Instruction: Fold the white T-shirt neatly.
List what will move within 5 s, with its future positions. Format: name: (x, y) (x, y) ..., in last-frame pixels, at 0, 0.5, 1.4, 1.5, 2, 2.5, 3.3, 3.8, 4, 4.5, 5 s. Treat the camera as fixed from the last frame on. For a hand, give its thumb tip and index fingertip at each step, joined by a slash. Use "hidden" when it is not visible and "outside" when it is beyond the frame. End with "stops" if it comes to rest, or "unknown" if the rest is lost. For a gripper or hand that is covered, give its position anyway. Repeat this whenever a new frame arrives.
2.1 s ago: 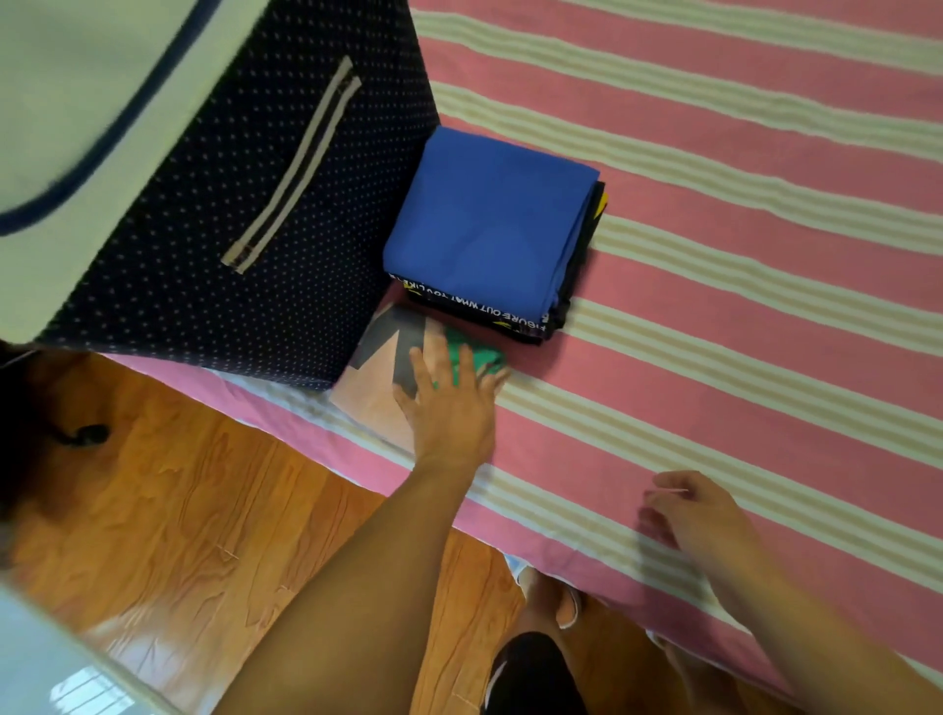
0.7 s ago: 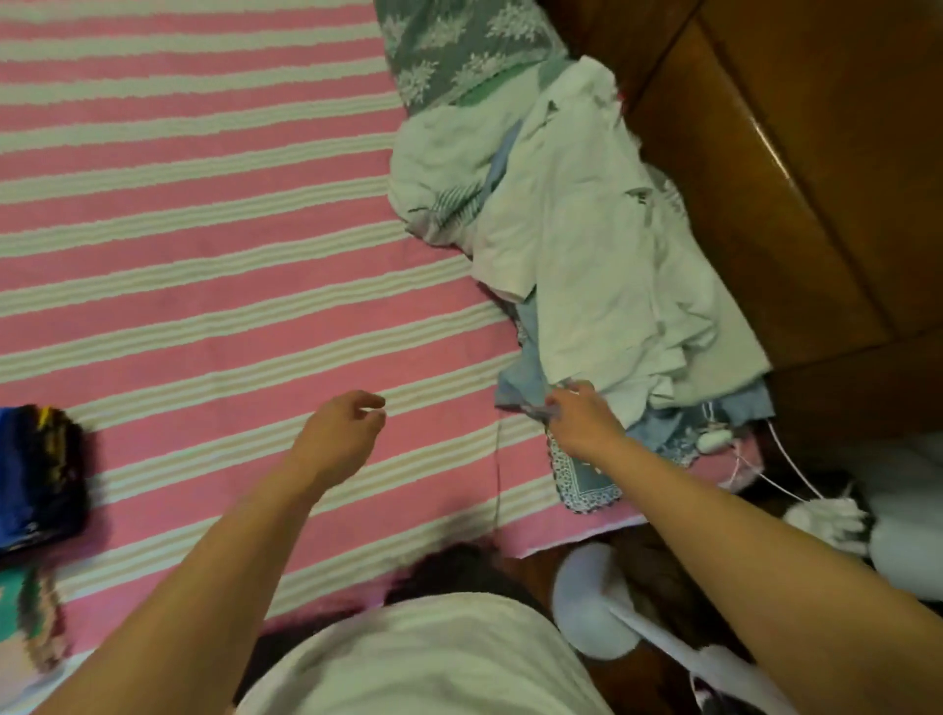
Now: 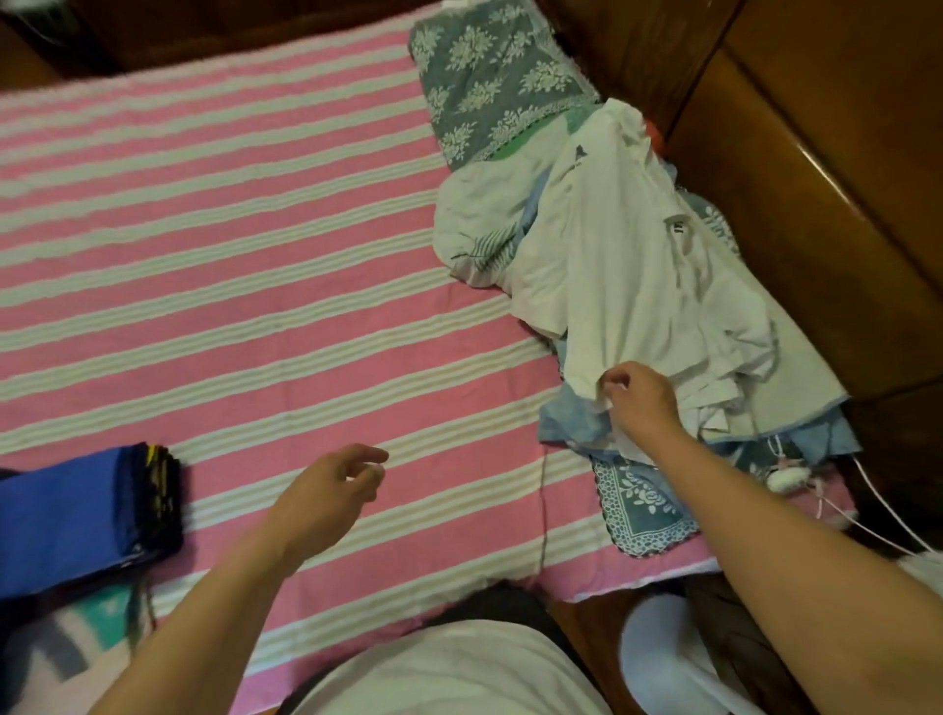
white T-shirt with small chest print: (611, 265) (400, 564) (198, 495) (218, 478) (243, 464) (178, 509) (337, 598) (347, 613) (353, 621) (327, 549) outside
left hand: (379, 462)/(393, 455) (83, 633)/(171, 487) unknown
right hand: (613, 385)/(607, 381) (254, 489)/(128, 453) outside outside (463, 249)/(462, 254) (442, 284)/(428, 267) (558, 630)/(547, 627) (590, 666)/(581, 645) (596, 698)/(592, 698) (527, 475)/(533, 452) outside

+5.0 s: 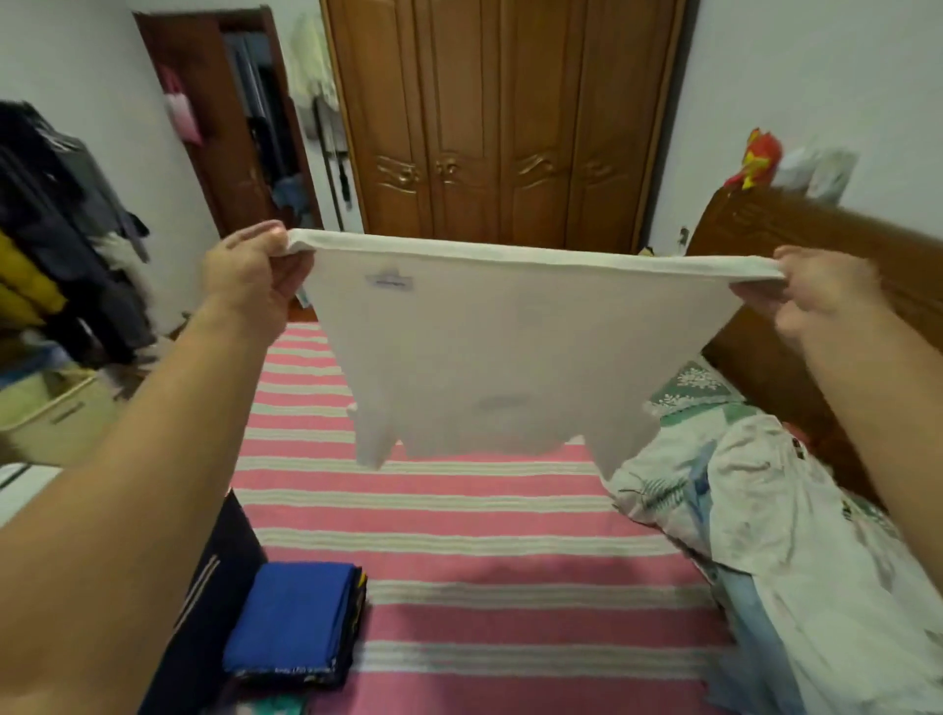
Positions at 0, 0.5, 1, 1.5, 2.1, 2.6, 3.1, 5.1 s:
white T-shirt with small chest print: (508, 346) (507, 536) (511, 620) (510, 642) (521, 637) (550, 587) (555, 584) (478, 648)
left hand: (286, 237)/(285, 227) (328, 597)/(324, 586) outside outside (503, 618)/(501, 612) (569, 541)/(568, 518) (580, 531)/(576, 513) (472, 543)/(466, 526)
right hand: (770, 261)/(769, 248) (719, 590)/(704, 582) outside outside (637, 570)/(634, 572) (659, 559)/(669, 570) (635, 542)/(631, 530) outside

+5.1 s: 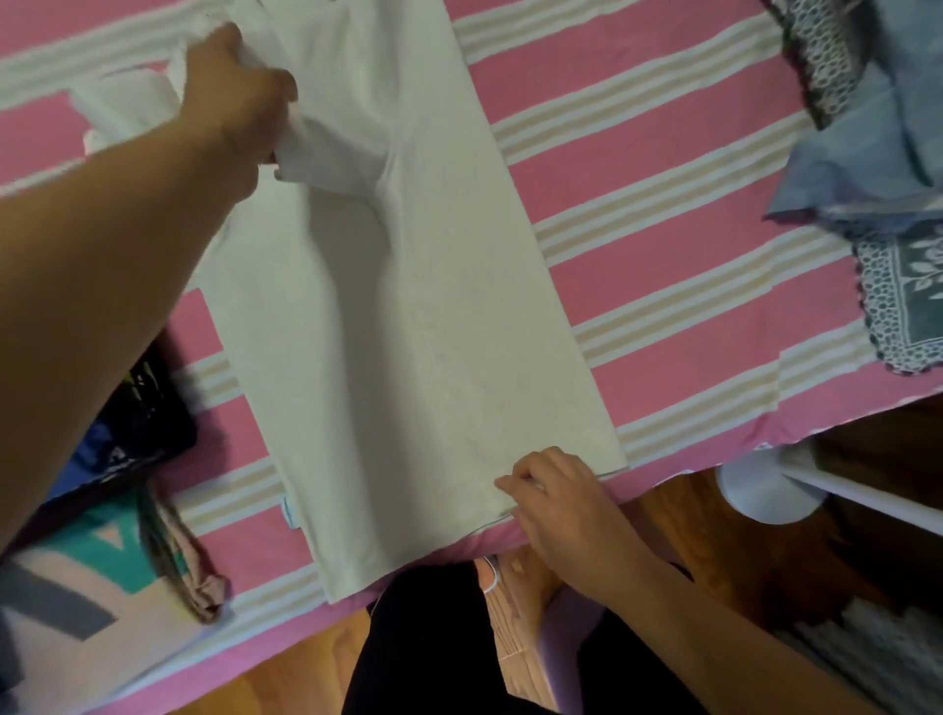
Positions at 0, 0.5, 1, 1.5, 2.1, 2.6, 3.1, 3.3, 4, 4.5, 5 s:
white T-shirt with small chest print: (398, 295) (402, 243) (345, 204) (348, 173) (359, 170) (366, 158) (366, 200) (358, 188) (315, 176) (376, 214) (383, 225)
left hand: (289, 91)/(256, 53) (391, 34)/outside (279, 72)/(273, 66) outside outside outside (400, 85)/(374, 33) (316, 70)/(280, 5) (204, 97)/(185, 89) (315, 266)/(310, 230) (355, 250)/(347, 245)
right hand: (523, 514)/(500, 483) (568, 224)/(552, 212) (429, 125)/(426, 138) (450, 98)/(445, 108) (468, 133)/(467, 143) (486, 132)/(485, 126) (413, 74)/(413, 16) (405, 65)/(409, 3) (285, 82)/(290, 77) (355, 95)/(366, 95) (335, 108)/(361, 101)

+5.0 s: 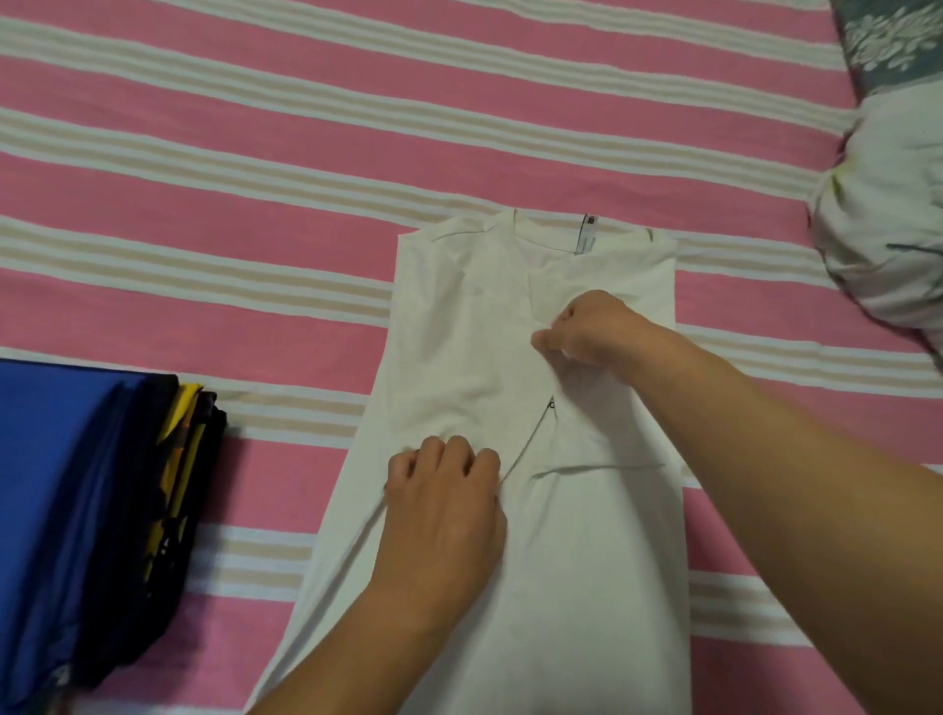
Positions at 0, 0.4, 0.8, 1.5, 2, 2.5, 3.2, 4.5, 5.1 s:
white T-shirt with small chest print: (523, 479) (508, 502) (466, 572) (619, 669) (612, 549) (604, 550) (589, 482) (611, 423) (584, 431)
left hand: (483, 498)/(481, 493) (450, 569)/(443, 522) outside outside outside outside (561, 331)/(569, 272) (620, 305)/(610, 284) (611, 284)/(615, 236)
right hand: (533, 340)/(560, 345) (528, 370)/(558, 357) (487, 376)/(510, 384) (760, 268)/(753, 304) (750, 337)/(739, 346) (760, 350)/(755, 364) (723, 308)/(709, 319) (829, 356)/(830, 371) (812, 373)/(783, 380)

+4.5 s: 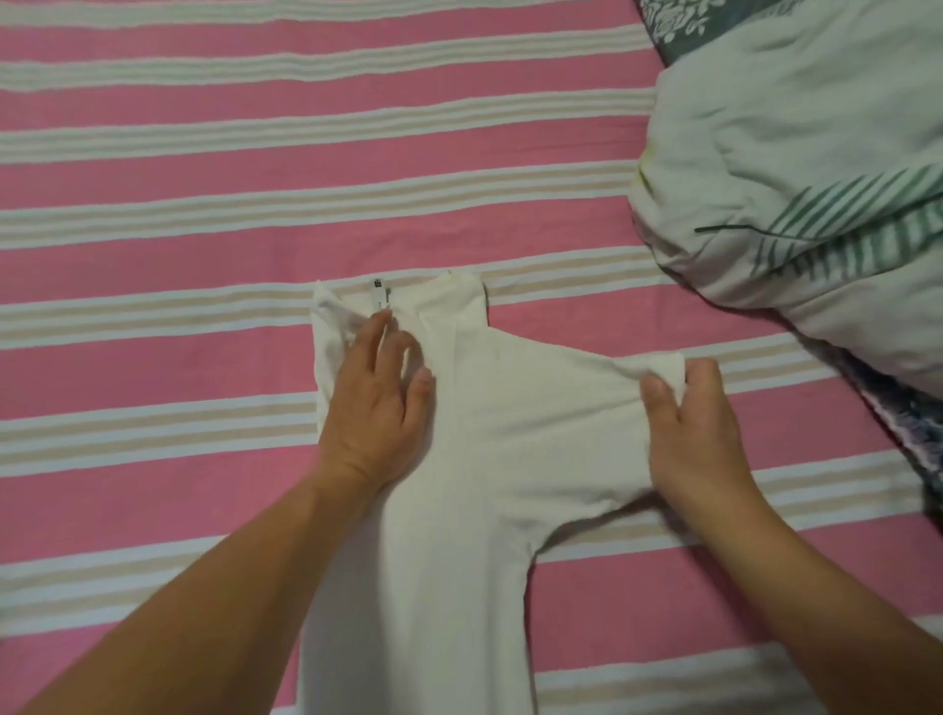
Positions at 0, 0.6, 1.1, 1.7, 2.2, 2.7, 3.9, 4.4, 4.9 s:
white T-shirt with small chest print: (427, 509) (421, 515) (394, 595) (409, 580) (402, 585) (415, 586) outside outside outside
left hand: (419, 367)/(415, 342) (417, 342)/(418, 286) (320, 438)/(341, 413) (441, 557)/(431, 505) (412, 551)/(410, 520) (362, 385)/(348, 366) (248, 575)/(277, 537) (293, 607)/(294, 599) (346, 518)/(357, 464)
right hand: (652, 372)/(664, 386) (649, 392)/(628, 403) (523, 367)/(519, 396) (470, 375)/(460, 325) (430, 402)/(445, 358) (482, 582)/(445, 576) (502, 585)/(476, 559) (533, 568)/(531, 554) (441, 493)/(432, 434)

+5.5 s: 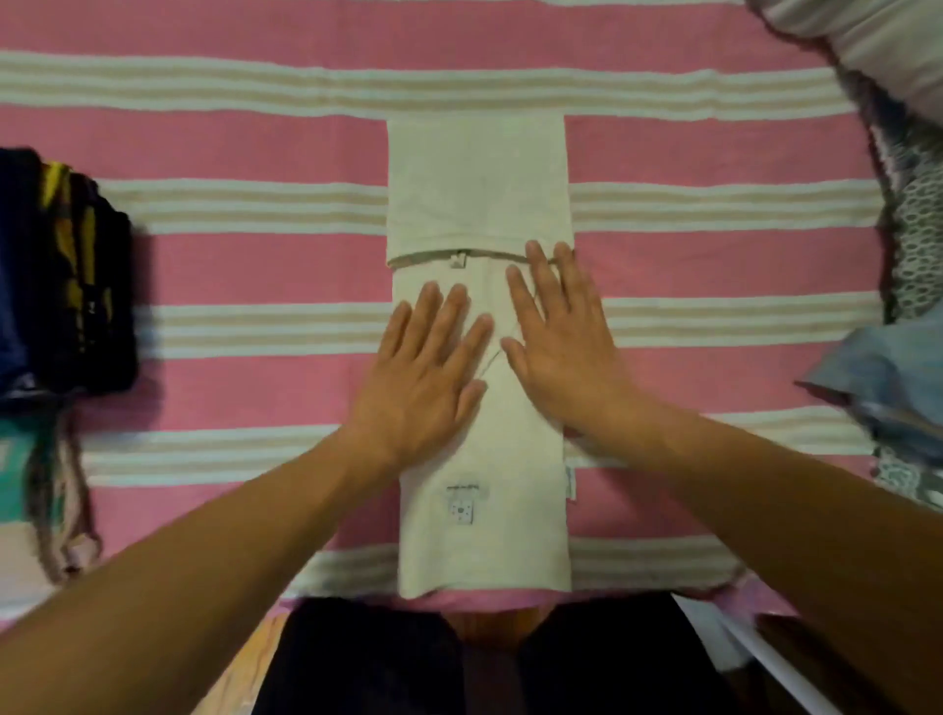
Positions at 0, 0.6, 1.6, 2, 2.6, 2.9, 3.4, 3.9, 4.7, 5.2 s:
white T-shirt with small chest print: (480, 354) (478, 353) (481, 470) (482, 404) (481, 395) (482, 517) (484, 476) (486, 461) (198, 634) outside
left hand: (482, 377)/(477, 311) (387, 614)/(393, 610) outside/(448, 711) (419, 433)/(413, 422) (440, 531)/(463, 502) (428, 642)/(463, 620) (393, 419)/(392, 392) (490, 441)/(483, 378) (114, 652)/(112, 611) outside
right hand: (506, 333)/(521, 266) (562, 550)/(569, 576) (577, 700)/(543, 694) (549, 424)/(555, 428) (540, 516)/(509, 463) (560, 643)/(533, 612) (550, 400)/(554, 388) (498, 457)/(516, 397) (253, 621)/(247, 580) outside

